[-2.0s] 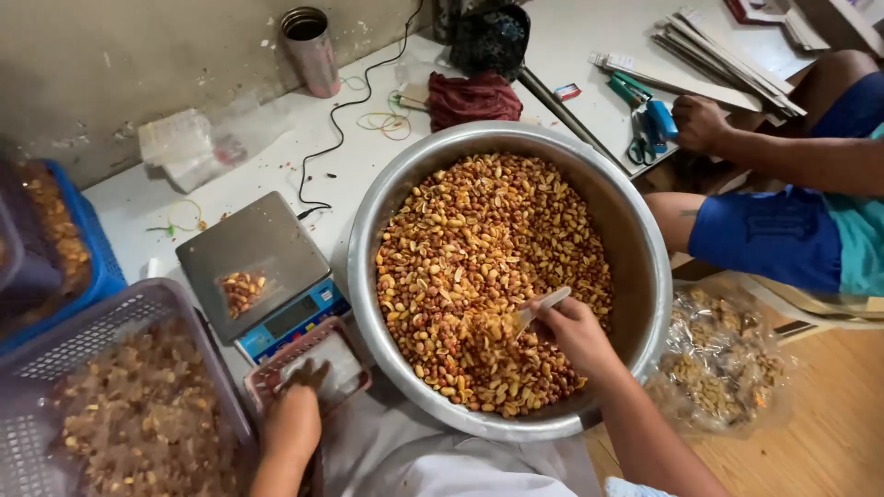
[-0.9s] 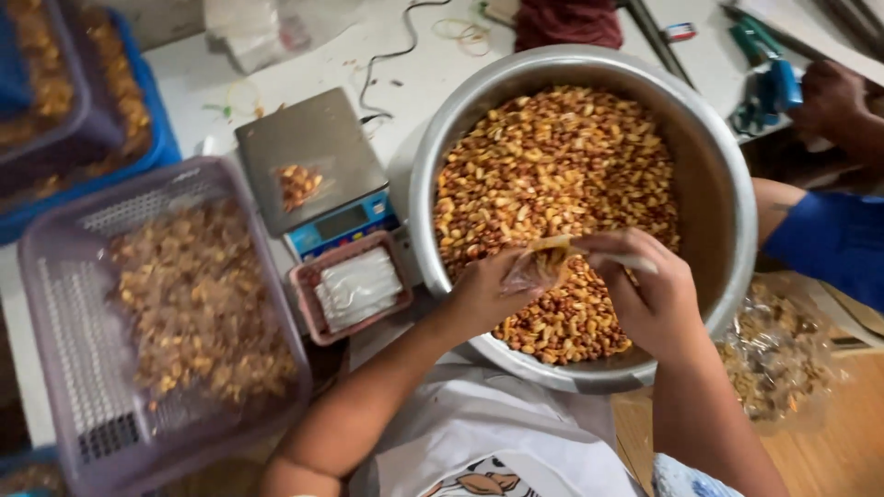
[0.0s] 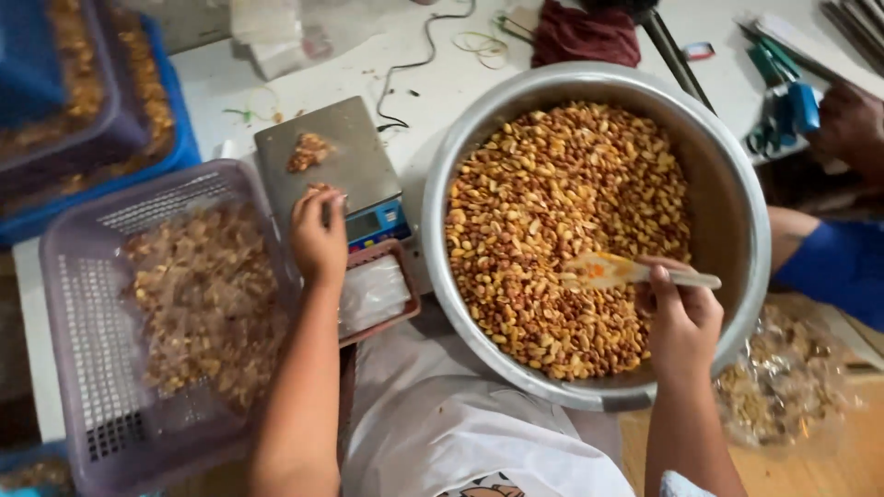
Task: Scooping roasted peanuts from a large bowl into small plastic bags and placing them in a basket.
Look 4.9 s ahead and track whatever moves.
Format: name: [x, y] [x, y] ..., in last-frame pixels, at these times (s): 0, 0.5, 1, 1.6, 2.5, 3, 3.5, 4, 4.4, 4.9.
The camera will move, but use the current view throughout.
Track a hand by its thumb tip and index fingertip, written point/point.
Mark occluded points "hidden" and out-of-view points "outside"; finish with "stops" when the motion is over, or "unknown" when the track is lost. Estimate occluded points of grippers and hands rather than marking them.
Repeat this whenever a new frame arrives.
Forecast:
white plastic spoon with orange pattern: [635, 273] [639, 271] [596, 288] [618, 280] [639, 278] [598, 301] [616, 262] [686, 283] [607, 293] [628, 260]
small clear peanut bag: [319, 193] [523, 313] [437, 247] [314, 186] [314, 186] [314, 191] [217, 379] hidden hidden hidden
small clear peanut bag: [311, 150] [311, 150] [311, 150] [421, 197] [532, 310] [309, 176] [222, 358] hidden hidden hidden
small clear peanut bag: hidden hidden hidden hidden hidden hidden hidden hidden [360, 293] [498, 306]
left hand: [334, 198]/[337, 195] [532, 341]/[550, 288] [438, 246]/[444, 243] [406, 186]/[378, 142] [531, 325]/[547, 313] [346, 195]/[346, 187] [208, 364]/[203, 357] [343, 306]/[336, 290] [363, 309]/[375, 287] [518, 314]/[516, 311]
right hand: [657, 267]/[642, 264] [663, 270]/[648, 262] [608, 284]/[601, 280] [638, 278]/[626, 272] [668, 276]/[656, 267] [614, 300]/[604, 294] [626, 244]/[624, 242] [717, 293]/[704, 274] [603, 286]/[597, 290] [651, 251]/[634, 250]

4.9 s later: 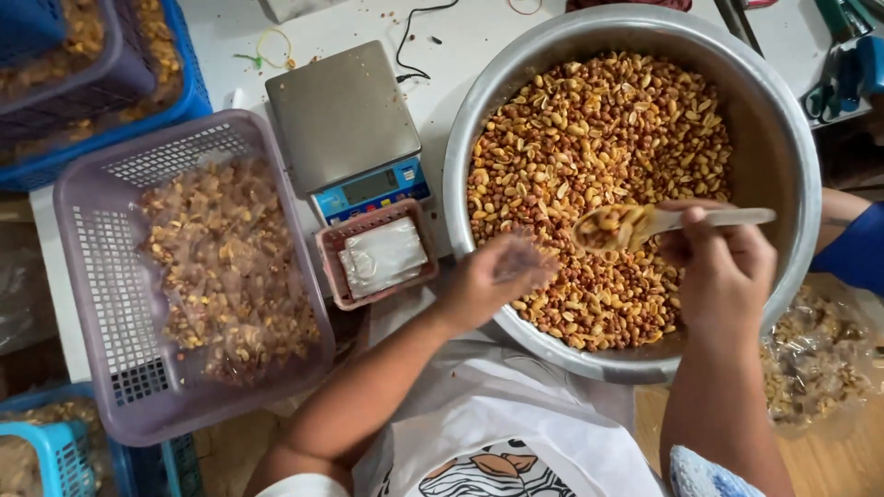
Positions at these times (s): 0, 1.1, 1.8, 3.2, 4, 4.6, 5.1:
white plastic spoon with orange pattern: [663, 221] [698, 235] [712, 246] [660, 219] [633, 271] [634, 247] [686, 241]
small clear peanut bag: [522, 262] [588, 250] [564, 231] [350, 147] [355, 146] [452, 177] [572, 271]
small clear peanut bag: hidden hidden hidden [537, 254] [344, 113] [337, 118] [337, 118]
left hand: [540, 274]/[537, 271] [587, 266]/[584, 262] [554, 228]/[567, 231] [537, 272]/[536, 265] [353, 112]/[360, 103] [453, 196]/[458, 189] [574, 305]/[577, 254]
right hand: [690, 212]/[670, 211] [723, 228]/[707, 227] [727, 247]/[724, 246] [692, 212]/[674, 214] [659, 258]/[647, 263] [649, 242]/[631, 248] [720, 236]/[698, 230]

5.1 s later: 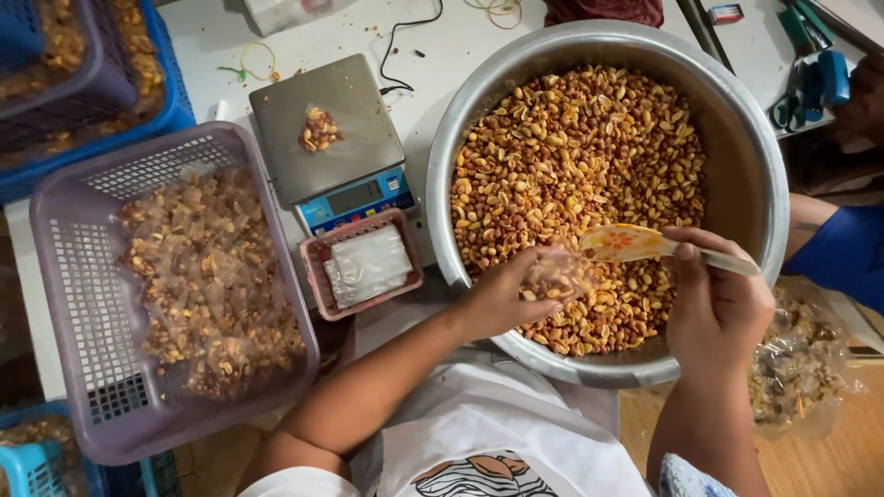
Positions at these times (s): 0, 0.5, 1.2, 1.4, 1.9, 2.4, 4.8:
white plastic spoon with orange pattern: [660, 247] [628, 271] [648, 249] [662, 245] [678, 250] [662, 259] hidden
small clear peanut bag: [552, 277] [367, 185] [331, 152] [331, 152] [331, 152] [332, 152] [194, 306]
small clear peanut bag: [322, 130] [322, 130] [475, 192] [550, 276] [473, 185] [305, 112] [192, 296]
left hand: [556, 311]/[559, 261] [378, 181]/[385, 175] [445, 185]/[476, 182] [553, 305]/[564, 259] [470, 187]/[482, 190] [362, 166]/[352, 159] [227, 289]/[226, 286]
right hand: [691, 242]/[671, 236] [654, 264]/[643, 259] [675, 244]/[658, 241] [689, 239]/[671, 235] [709, 243]/[694, 237] [694, 256]/[679, 250] unknown

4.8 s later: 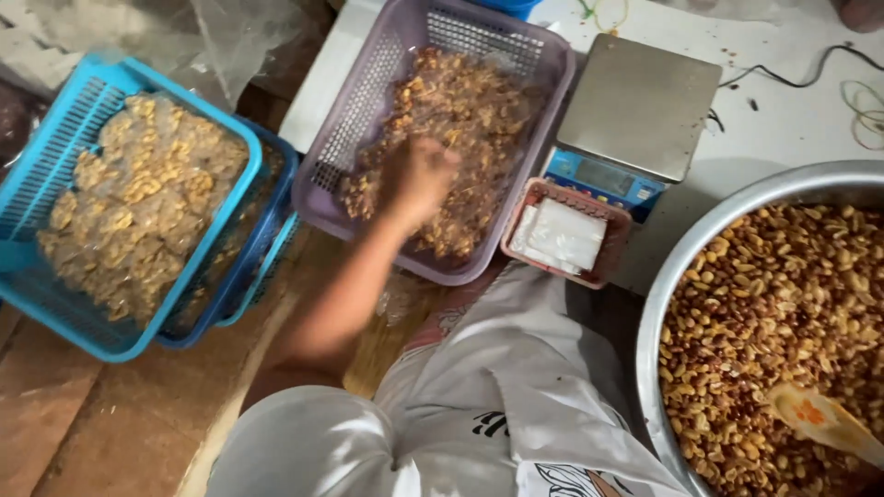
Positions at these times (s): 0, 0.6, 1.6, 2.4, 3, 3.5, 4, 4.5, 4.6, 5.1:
white plastic spoon with orange pattern: hidden [800, 464] [850, 431] [857, 442] outside outside outside outside outside outside
small clear peanut bag: hidden [572, 239] [830, 372] [651, 139] [651, 139] [651, 139] [651, 139] [599, 88] [562, 56] [533, 88]
small clear peanut bag: hidden hidden hidden [561, 240] [754, 359] [758, 383] [652, 102] stops
left hand: [460, 169]/[456, 166] [566, 236]/[566, 237] [810, 358]/[852, 357] [554, 254]/[562, 247] [755, 382]/[758, 372] [773, 391]/[793, 379] [663, 169]/[667, 153] [589, 53]/[593, 50] [562, 35]/[566, 31] [584, 122]/[565, 82]

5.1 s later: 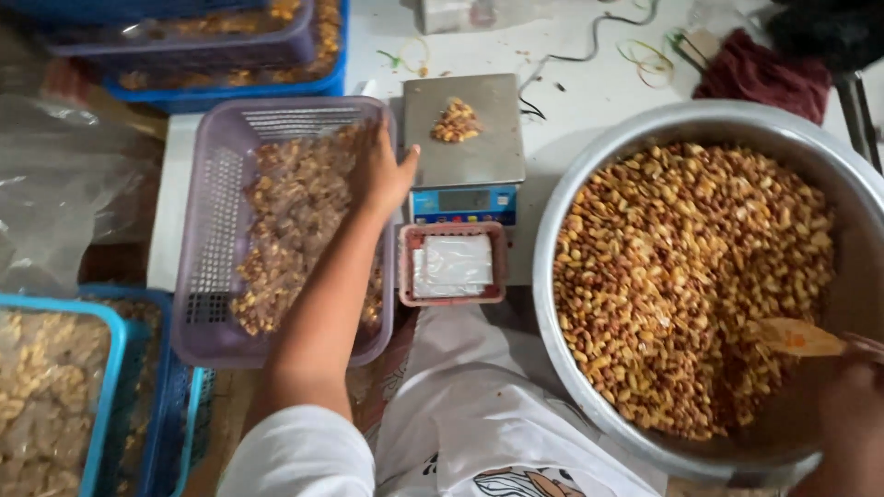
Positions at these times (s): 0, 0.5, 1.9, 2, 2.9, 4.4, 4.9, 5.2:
white plastic spoon with orange pattern: [822, 344] [730, 350] [768, 337] [770, 340] [781, 351] [700, 350] stops
small clear peanut bag: [457, 121] [457, 121] [492, 133] [495, 135] [612, 336] [451, 106] stops
small clear peanut bag: hidden [455, 254] [457, 110] [456, 115] [451, 151] [618, 299] [608, 327] [608, 323]
left hand: [418, 150]/[387, 123] [450, 274]/[457, 258] [482, 157]/[473, 113] [510, 151]/[499, 115] [606, 291]/[621, 318] [612, 288]/[641, 269] [610, 285]/[640, 303] [607, 273]/[642, 296]
right hand: [851, 353]/[831, 341] [729, 342]/[713, 344] [809, 354]/[792, 337] [810, 356]/[794, 339] [820, 368]/[804, 351] [719, 353]/[703, 342] stops

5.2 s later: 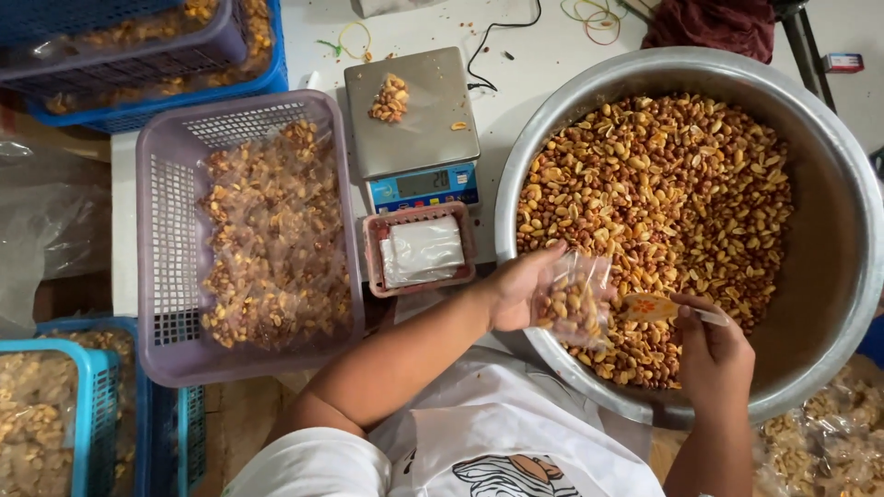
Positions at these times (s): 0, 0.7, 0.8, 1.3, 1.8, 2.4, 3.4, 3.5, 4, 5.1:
white plastic spoon with orange pattern: [671, 311] [670, 314] [670, 313] [670, 316] [670, 313] [672, 312] [672, 315] [675, 313] [684, 321] [741, 280]
small clear peanut bag: [391, 98] [446, 120] [460, 133] [437, 109] [393, 124] stops
small clear peanut bag: [575, 300] [374, 132] [374, 132] [374, 132] [378, 130] [389, 149] [285, 147] stops
small clear peanut bag: hidden hidden hidden hidden hidden hidden hidden hidden [426, 249] [606, 276]
left hand: [570, 249]/[609, 267] [442, 110]/[428, 78] [445, 112]/[426, 78] [467, 129]/[466, 117] [430, 155]/[405, 125] [383, 136]/[392, 124] [306, 160]/[313, 153] [319, 149]/[311, 135] [417, 263]/[439, 250] [612, 295]/[626, 263]
right hand: [689, 312]/[674, 304] [688, 316]/[675, 305] [689, 316]/[674, 305] [690, 318]/[672, 307] [687, 316]/[671, 304] [691, 317]/[677, 305] [690, 314]/[673, 307] [693, 316]/[679, 307] [705, 321]/[702, 319] [766, 316]/[748, 298]

